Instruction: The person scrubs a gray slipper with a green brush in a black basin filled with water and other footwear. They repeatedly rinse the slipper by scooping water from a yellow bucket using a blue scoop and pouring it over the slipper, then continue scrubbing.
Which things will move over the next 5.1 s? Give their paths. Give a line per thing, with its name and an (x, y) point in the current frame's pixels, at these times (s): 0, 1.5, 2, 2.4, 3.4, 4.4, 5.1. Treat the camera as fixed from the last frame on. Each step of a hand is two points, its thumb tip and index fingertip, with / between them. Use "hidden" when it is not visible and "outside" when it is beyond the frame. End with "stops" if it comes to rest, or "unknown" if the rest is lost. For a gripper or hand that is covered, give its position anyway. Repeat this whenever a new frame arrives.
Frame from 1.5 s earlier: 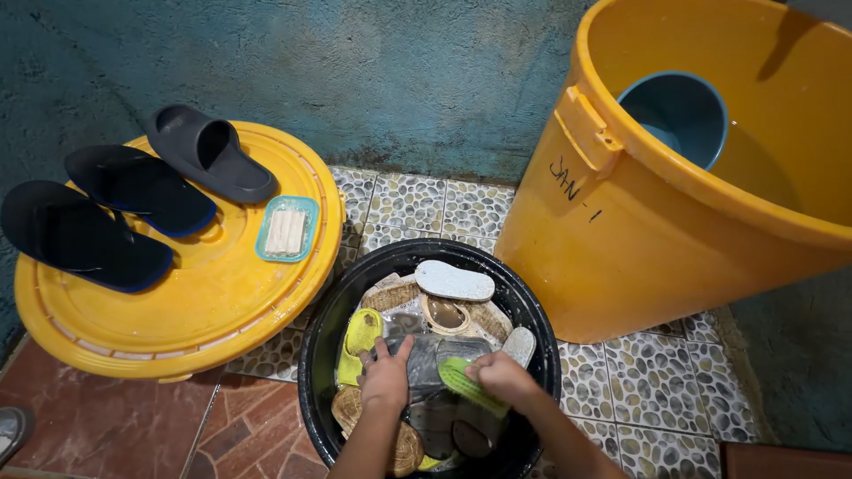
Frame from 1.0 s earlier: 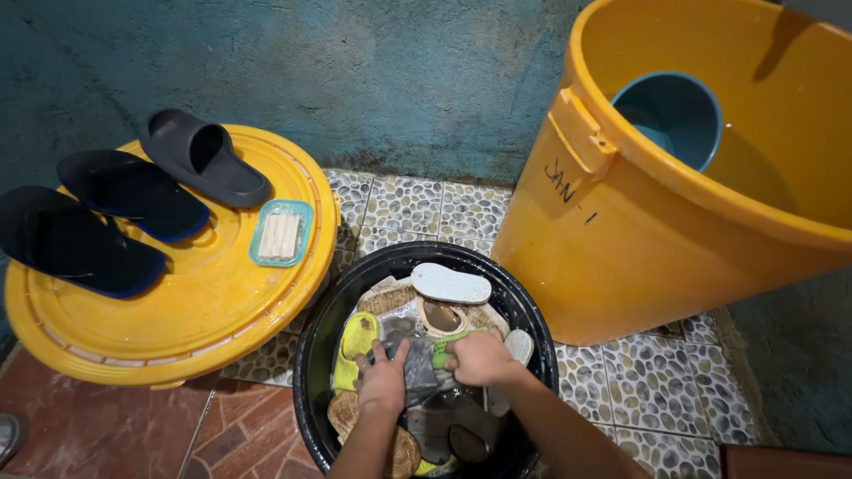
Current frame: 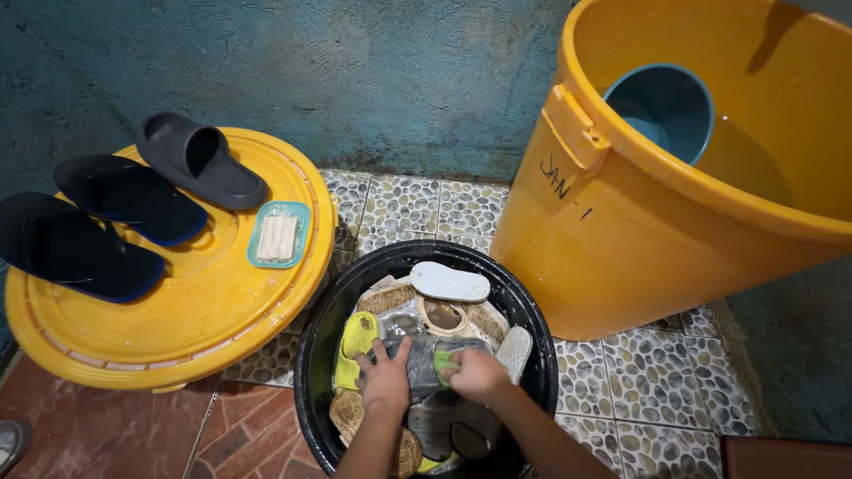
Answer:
gray slide slipper: (426, 363) (430, 359) (417, 360) (424, 347) (443, 289) (398, 324) (417, 323)
green scrub brush: (459, 362) (518, 335) (485, 347) (466, 354) (465, 341) (494, 331) (505, 288)
left hand: (394, 385)/(408, 337) (455, 351)/(413, 321) (449, 360)/(438, 362) (424, 333)/(422, 333) (432, 286)/(435, 280) (433, 310)/(419, 321) (455, 316)/(444, 324)
right hand: (450, 375)/(458, 369) (525, 324)/(525, 331) (485, 350)/(495, 348) (482, 354)/(473, 355) (478, 353)/(471, 349) (517, 324)/(512, 340) (523, 272)/(521, 284)

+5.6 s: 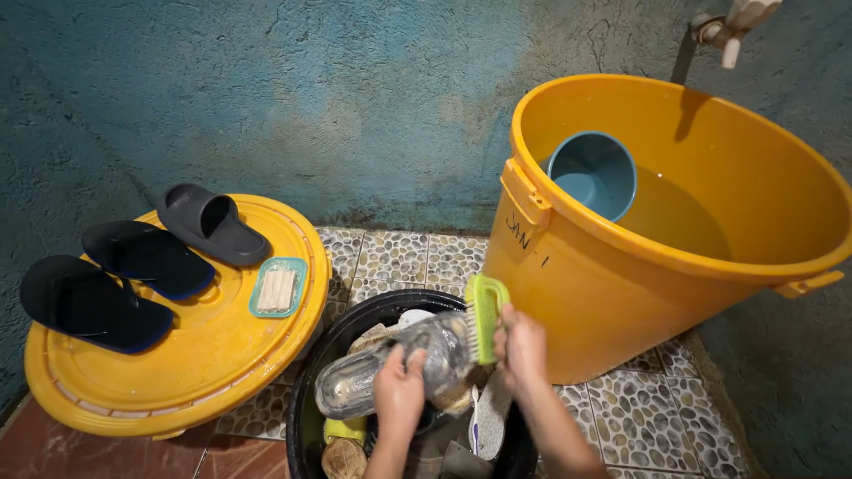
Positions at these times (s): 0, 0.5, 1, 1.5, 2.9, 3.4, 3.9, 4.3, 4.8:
gray slide slipper: (397, 365) (412, 364) (406, 370) (422, 376) (410, 358) (414, 346) (392, 354) (458, 401) (449, 391)
green scrub brush: (485, 318) (476, 308) (490, 330) (482, 357) (444, 316) (464, 315) (485, 339) (449, 314) (465, 325)
left hand: (418, 348)/(398, 343) (408, 354)/(408, 343) (421, 367)/(415, 360) (452, 378)/(446, 371) (419, 346)/(433, 344) (420, 334)/(420, 351) (389, 353)/(393, 337) (428, 377)/(443, 352) (414, 374)/(427, 355)
right hand: (507, 311)/(497, 328) (509, 299)/(499, 317) (508, 305)/(508, 324) (494, 333)/(499, 351) (454, 315)/(456, 321) (475, 317)/(473, 327) (506, 332)/(495, 337) (455, 300)/(461, 310) (477, 301)/(477, 318)

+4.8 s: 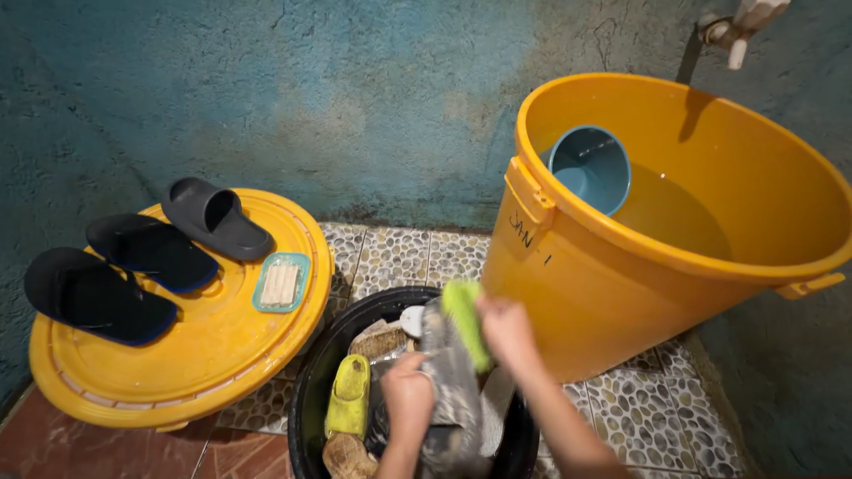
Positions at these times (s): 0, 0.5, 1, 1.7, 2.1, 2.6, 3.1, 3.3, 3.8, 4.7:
gray slide slipper: (450, 389) (443, 396) (421, 380) (433, 371) (413, 358) (412, 342) (410, 337) (423, 360) (418, 336) (422, 372)
green scrub brush: (467, 323) (451, 332) (451, 365) (465, 334) (459, 364) (448, 370) (447, 380) (458, 337) (513, 341) (473, 343)
left hand: (416, 371)/(429, 353) (406, 374)/(420, 357) (392, 369)/(399, 343) (399, 358)/(411, 338) (386, 336)/(388, 322) (377, 331)/(378, 319) (385, 337)/(387, 325) (396, 349)/(397, 337) (397, 326)/(405, 318) (453, 375)/(405, 322)
right hand: (479, 300)/(479, 317) (455, 312)/(460, 320) (469, 336)/(465, 356) (481, 308)/(484, 335) (474, 334)/(480, 365) (461, 344)/(466, 359) (454, 394)/(465, 385) (466, 347)/(473, 343) (522, 341)/(522, 346) (471, 363)/(470, 332)

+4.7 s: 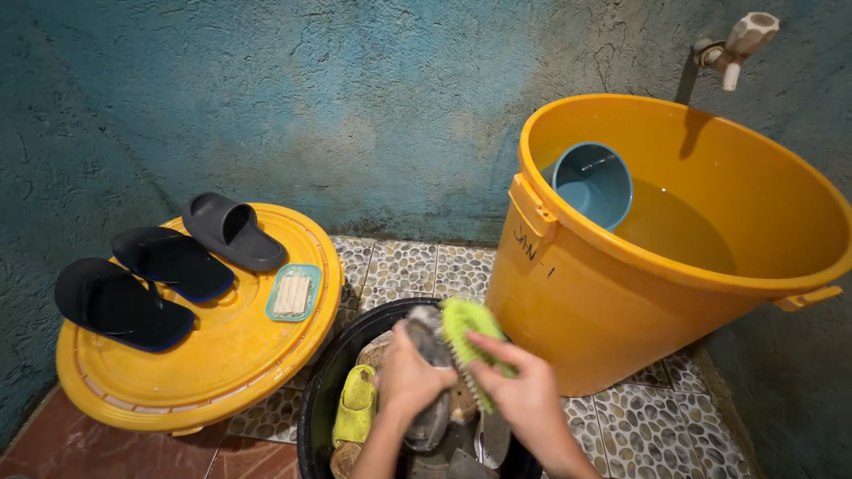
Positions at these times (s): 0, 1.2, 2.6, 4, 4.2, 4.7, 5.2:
gray slide slipper: (426, 377) (408, 388) (405, 375) (398, 381) (396, 383) (421, 393) (418, 409)
green scrub brush: (475, 349) (463, 325) (458, 345) (477, 362) (488, 392) (483, 385) (478, 349)
left hand: (455, 380)/(410, 328) (445, 402)/(431, 334) (451, 364)/(402, 327) (438, 382)/(448, 354) (434, 388)/(447, 358) (446, 412)/(449, 365) (390, 455)/(374, 413)
right hand: (473, 367)/(472, 338) (455, 327)/(454, 313) (447, 369)/(440, 340) (470, 355)/(470, 343) (480, 383)/(480, 371) (472, 425)/(478, 412) (467, 396)/(455, 359)

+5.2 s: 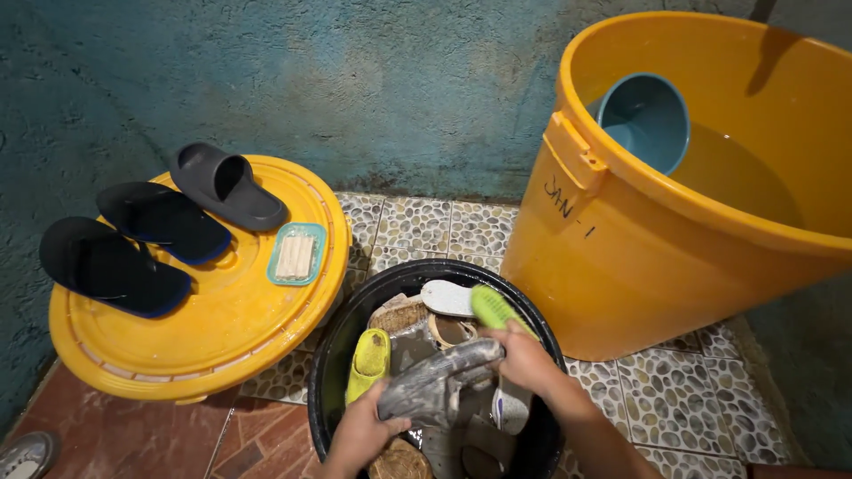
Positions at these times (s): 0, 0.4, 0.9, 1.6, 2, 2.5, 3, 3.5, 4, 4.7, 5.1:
gray slide slipper: (437, 379) (427, 377) (423, 381) (431, 363) (431, 367) (431, 363) (431, 360) (417, 370) (393, 375) (426, 373) (434, 375)
green scrub brush: (501, 317) (462, 343) (459, 338) (407, 400) (412, 374) (392, 373) (402, 385) (503, 332) (508, 382) (514, 336) (465, 355)
left hand: (408, 426)/(391, 381) (395, 415)/(387, 388) (380, 403)/(388, 408) (383, 406)/(383, 409) (379, 405)/(386, 417) (376, 403)/(381, 414) (381, 412)/(373, 405) (398, 373)/(412, 347) (360, 374)/(332, 370) (386, 396)/(371, 375) (423, 423)/(374, 372)
right hand: (488, 366)/(476, 327) (453, 371)/(446, 343) (452, 347)/(455, 350) (411, 447)/(396, 419) (413, 408)/(404, 393) (390, 411)/(383, 393) (400, 417)/(401, 408) (492, 342)/(495, 320) (499, 392)/(498, 370) (502, 352)/(505, 327) (456, 375)/(450, 352)

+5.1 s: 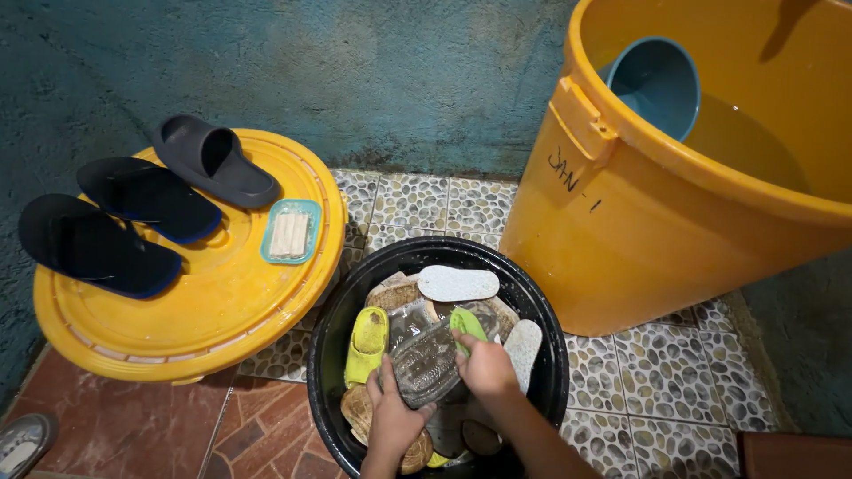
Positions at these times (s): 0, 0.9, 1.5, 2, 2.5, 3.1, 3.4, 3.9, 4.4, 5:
green scrub brush: (470, 334) (458, 355) (455, 359) (453, 329) (442, 331) (393, 374) (465, 335) (467, 358) (403, 384) (438, 334)
left hand: (428, 401)/(378, 352) (426, 410)/(380, 356) (425, 409)/(377, 356) (424, 413)/(377, 359) (423, 415)/(380, 361) (403, 403)/(352, 361) (420, 405)/(357, 360) (417, 405)/(355, 360) (387, 397)/(354, 365) (415, 402)/(352, 363)
right hand: (461, 354)/(455, 331) (454, 378)/(467, 385) (447, 379)/(459, 387) (444, 344)/(439, 339) (437, 348)/(440, 350) (405, 402)/(400, 394) (444, 354)/(452, 347) (464, 391)/(462, 382) (397, 410)/(399, 410) (433, 344)/(435, 366)

